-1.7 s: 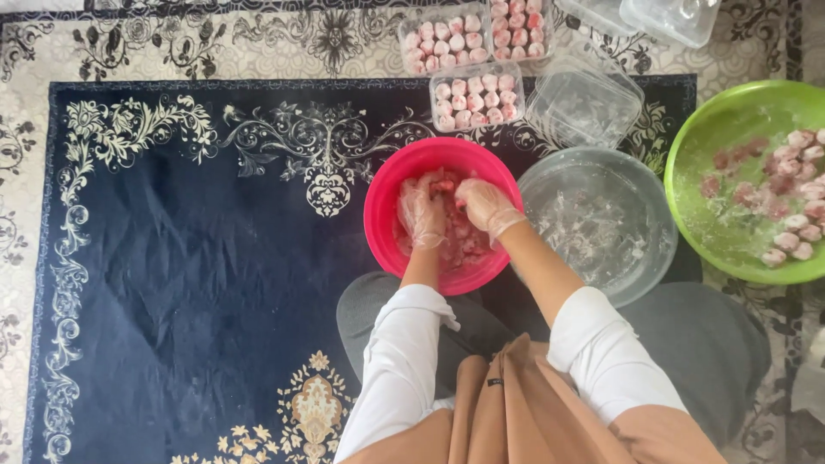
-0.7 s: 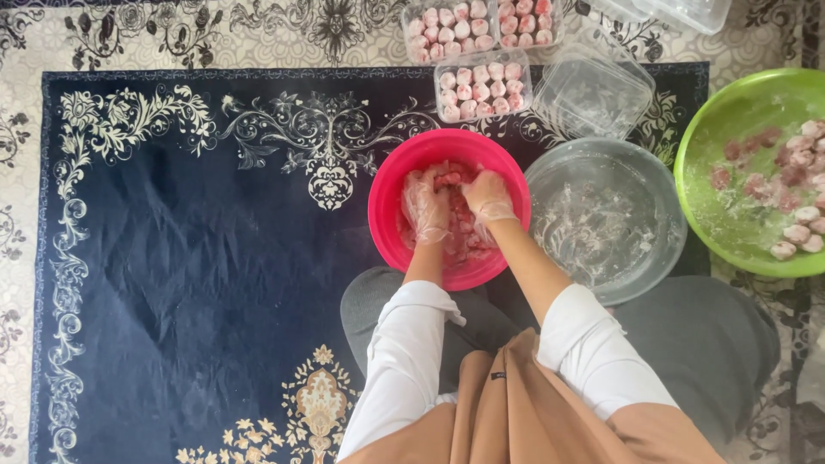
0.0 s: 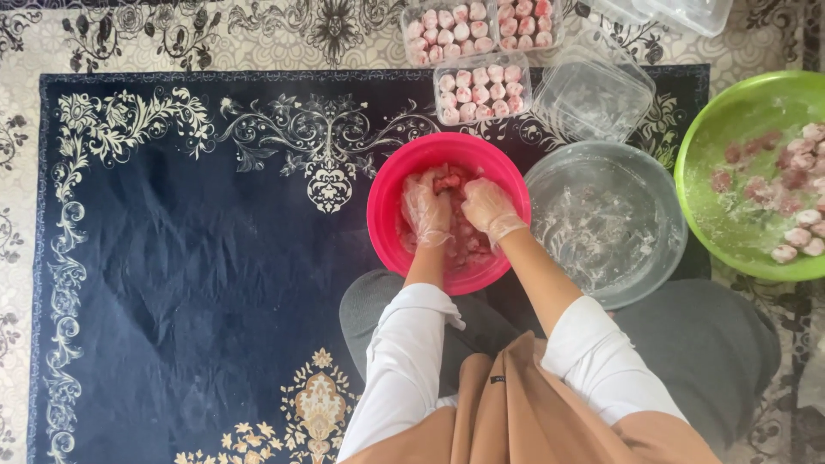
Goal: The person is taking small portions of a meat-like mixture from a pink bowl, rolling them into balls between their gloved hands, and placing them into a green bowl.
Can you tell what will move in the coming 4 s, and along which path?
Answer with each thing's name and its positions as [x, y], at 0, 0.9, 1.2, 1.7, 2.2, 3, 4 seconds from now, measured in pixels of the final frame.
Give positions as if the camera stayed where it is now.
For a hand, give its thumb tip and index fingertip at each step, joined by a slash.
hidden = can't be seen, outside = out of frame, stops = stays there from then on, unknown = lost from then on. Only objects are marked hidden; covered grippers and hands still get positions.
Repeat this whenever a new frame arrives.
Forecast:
small lump of red-pink mixture: hidden [474, 230] [523, 255] [562, 288] [585, 299] [596, 288] [591, 281]
left hand: [443, 189]/[444, 176] [447, 191]/[445, 176] [452, 196]/[441, 169] [573, 299]/[565, 275] [606, 321]/[589, 294] [589, 295]/[593, 296] [586, 300]/[585, 301]
right hand: [466, 200]/[471, 199] [470, 240]/[469, 231] [519, 254]/[513, 238] [559, 290]/[562, 271] [579, 305]/[575, 277] [608, 262]/[594, 280] [579, 278]/[578, 272]

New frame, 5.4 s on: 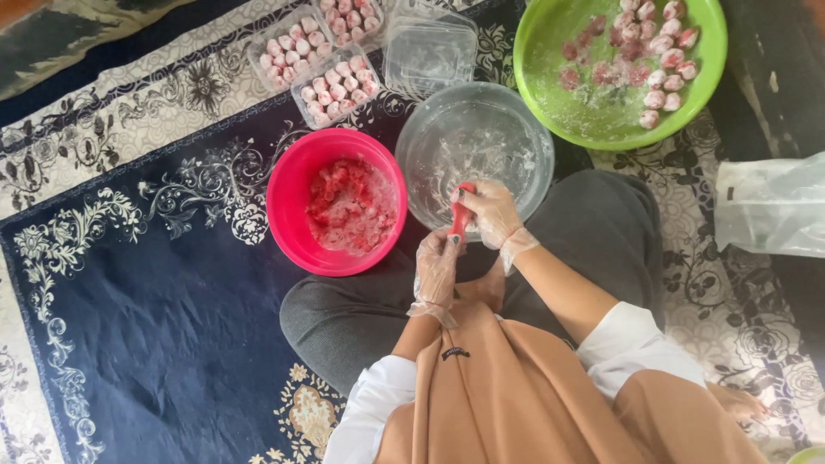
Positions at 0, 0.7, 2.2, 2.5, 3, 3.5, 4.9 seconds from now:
small lump of red-pink mixture: [460, 209] [439, 207] [445, 212] [451, 218] [448, 206] [449, 211] [438, 224]
left hand: [457, 230]/[460, 231] [435, 201]/[443, 203] [454, 225]/[452, 223] [457, 231]/[464, 241] [451, 224]/[453, 218] [453, 222]/[453, 215] [426, 216]/[431, 206]
right hand: [450, 191]/[454, 192] [448, 215]/[430, 196] [432, 233]/[431, 212] [443, 210]/[441, 208] [437, 220]/[435, 202] [440, 215]/[439, 205] [448, 223]/[449, 227]

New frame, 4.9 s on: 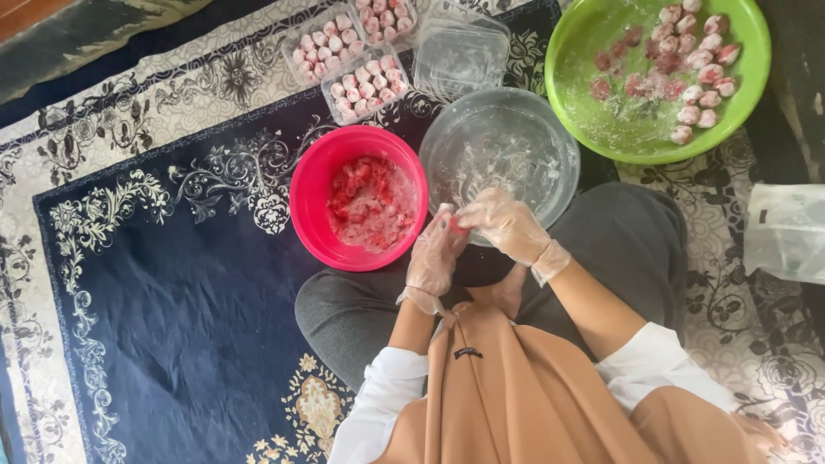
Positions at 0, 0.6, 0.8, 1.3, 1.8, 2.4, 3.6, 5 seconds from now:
small lump of red-pink mixture: [458, 226] [463, 218] [467, 216] [460, 216] [449, 210] [455, 218] [453, 237] [442, 244]
left hand: [447, 217]/[451, 207] [472, 224]/[462, 206] [474, 228]/[470, 222] [477, 233]/[467, 217] [438, 208]/[447, 200] [464, 226]/[458, 215] [458, 226]/[454, 233] [434, 229]/[438, 233]
right hand: [468, 226]/[469, 229] [464, 223]/[462, 208] [465, 218]/[466, 209] [465, 212]/[457, 204] [459, 214]/[455, 201] [459, 214]/[460, 212] [457, 226]/[457, 226] [419, 216]/[411, 207]

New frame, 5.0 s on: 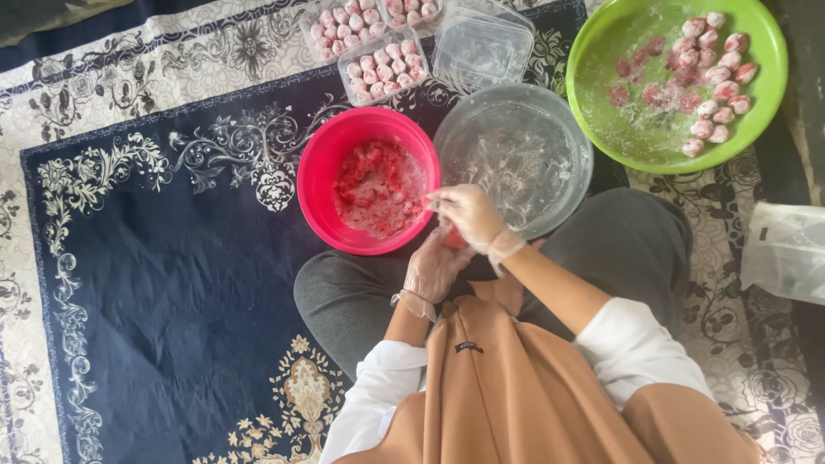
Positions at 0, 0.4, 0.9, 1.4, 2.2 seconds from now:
small lump of red-pink mixture: [454, 237] [449, 231] [455, 233] [463, 221] [467, 221]
left hand: [448, 221]/[451, 225] [442, 221]/[446, 217] [453, 222]/[458, 213] [471, 215]/[471, 208] [456, 212]/[469, 223]
right hand: [435, 206]/[428, 196] [431, 210]/[426, 196] [454, 240]/[449, 217] [464, 226]/[455, 210] [463, 225]/[454, 201]

